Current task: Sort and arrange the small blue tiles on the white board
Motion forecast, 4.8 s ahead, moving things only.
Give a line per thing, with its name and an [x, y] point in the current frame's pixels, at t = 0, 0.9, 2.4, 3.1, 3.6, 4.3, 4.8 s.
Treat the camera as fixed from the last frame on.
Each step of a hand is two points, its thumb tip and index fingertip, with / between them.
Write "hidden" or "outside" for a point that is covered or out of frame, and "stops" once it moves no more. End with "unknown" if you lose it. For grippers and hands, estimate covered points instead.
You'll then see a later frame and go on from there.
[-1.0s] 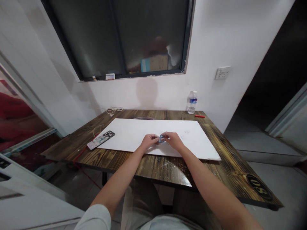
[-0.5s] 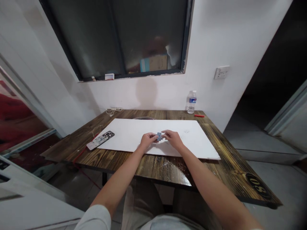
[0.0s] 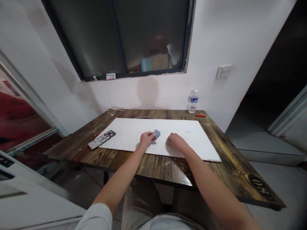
bunch of small blue tiles: [157, 134] [158, 134] [162, 139] [159, 135] [158, 134] [160, 136] [152, 130]
small blue and white tile: hidden hidden hidden [170, 141] [163, 136] hidden hidden
left hand: [157, 133]/[155, 134] [158, 134]/[156, 135] [163, 140]/[161, 141] [159, 135]/[157, 136] [158, 134]/[156, 135] [160, 135]/[159, 137] [151, 129]/[151, 131]
right hand: [168, 142]/[169, 143] [163, 137]/[163, 138] [162, 140]/[163, 139] [172, 140]/[171, 140] [165, 135]/[164, 136] [160, 136]/[163, 135] [156, 144]/[156, 139]

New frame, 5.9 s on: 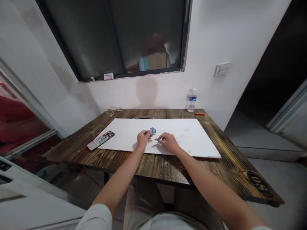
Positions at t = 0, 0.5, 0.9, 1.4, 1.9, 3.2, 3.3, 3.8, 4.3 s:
bunch of small blue tiles: [153, 131] [159, 135] [151, 130] [151, 130] [156, 133] [158, 133] [157, 133] [157, 133] [159, 135]
small blue and white tile: hidden hidden hidden [156, 150] [157, 140] hidden hidden hidden hidden
left hand: [152, 130]/[151, 132] [159, 135]/[158, 137] [150, 130]/[150, 131] [149, 130]/[149, 131] [155, 132]/[154, 134] [157, 133]/[156, 135] [156, 132]/[155, 134] [156, 132]/[155, 135] [158, 133]/[157, 136]
right hand: [160, 140]/[158, 140] [160, 135]/[162, 135] [156, 152]/[156, 144] [159, 155]/[160, 154] [158, 138]/[160, 140] [164, 133]/[165, 133] [168, 136]/[169, 136] [178, 148]/[179, 144] [161, 137]/[161, 137]

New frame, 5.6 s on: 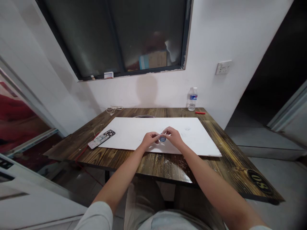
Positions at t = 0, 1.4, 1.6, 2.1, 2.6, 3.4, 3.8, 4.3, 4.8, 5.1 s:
right hand: [161, 133]/[163, 135] [184, 135]/[182, 135] [184, 135]/[182, 134] [183, 134]/[181, 134] [183, 134]/[181, 134] [180, 134]/[182, 134] [184, 135]/[183, 134] stops

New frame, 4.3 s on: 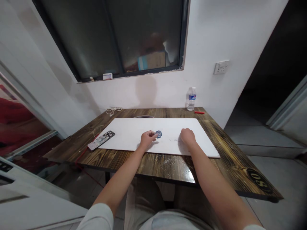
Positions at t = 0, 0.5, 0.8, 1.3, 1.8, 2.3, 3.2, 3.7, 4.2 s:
small blue and white tile: hidden hidden hidden [178, 132] [161, 134] hidden hidden hidden hidden
right hand: [185, 135]/[183, 134] [184, 135]/[183, 134] [185, 134]/[183, 133] [181, 132]/[178, 128] [162, 134]/[160, 135] [160, 135]/[158, 136] [161, 132]/[160, 127] [161, 135]/[160, 131] [162, 133]/[163, 134]

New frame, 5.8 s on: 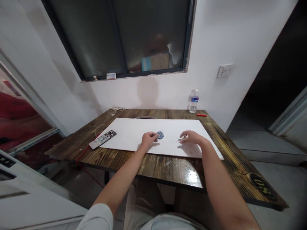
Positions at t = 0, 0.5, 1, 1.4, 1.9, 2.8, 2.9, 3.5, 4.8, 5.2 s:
right hand: [179, 142]/[179, 138] [176, 142]/[177, 140] [162, 134]/[165, 136] [163, 133]/[165, 135] [163, 135]/[161, 132] [164, 134]/[163, 132] [164, 135]/[163, 133] [164, 135]/[162, 133] [162, 135]/[163, 138] [163, 135]/[164, 136]

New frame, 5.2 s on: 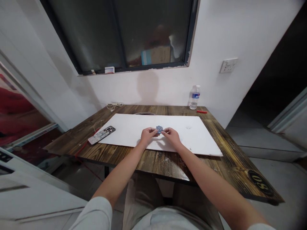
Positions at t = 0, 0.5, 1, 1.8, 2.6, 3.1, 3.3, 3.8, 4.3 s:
small blue and white tile: hidden hidden hidden hidden hidden hidden [177, 138] [172, 130] [161, 134]
right hand: [162, 131]/[163, 133] [165, 129]/[164, 131] [164, 130]/[164, 132] [163, 131]/[163, 129] [163, 131]/[163, 130] [175, 136]/[177, 132] [177, 140]/[179, 137] [171, 131]/[172, 130] [161, 133]/[161, 133]

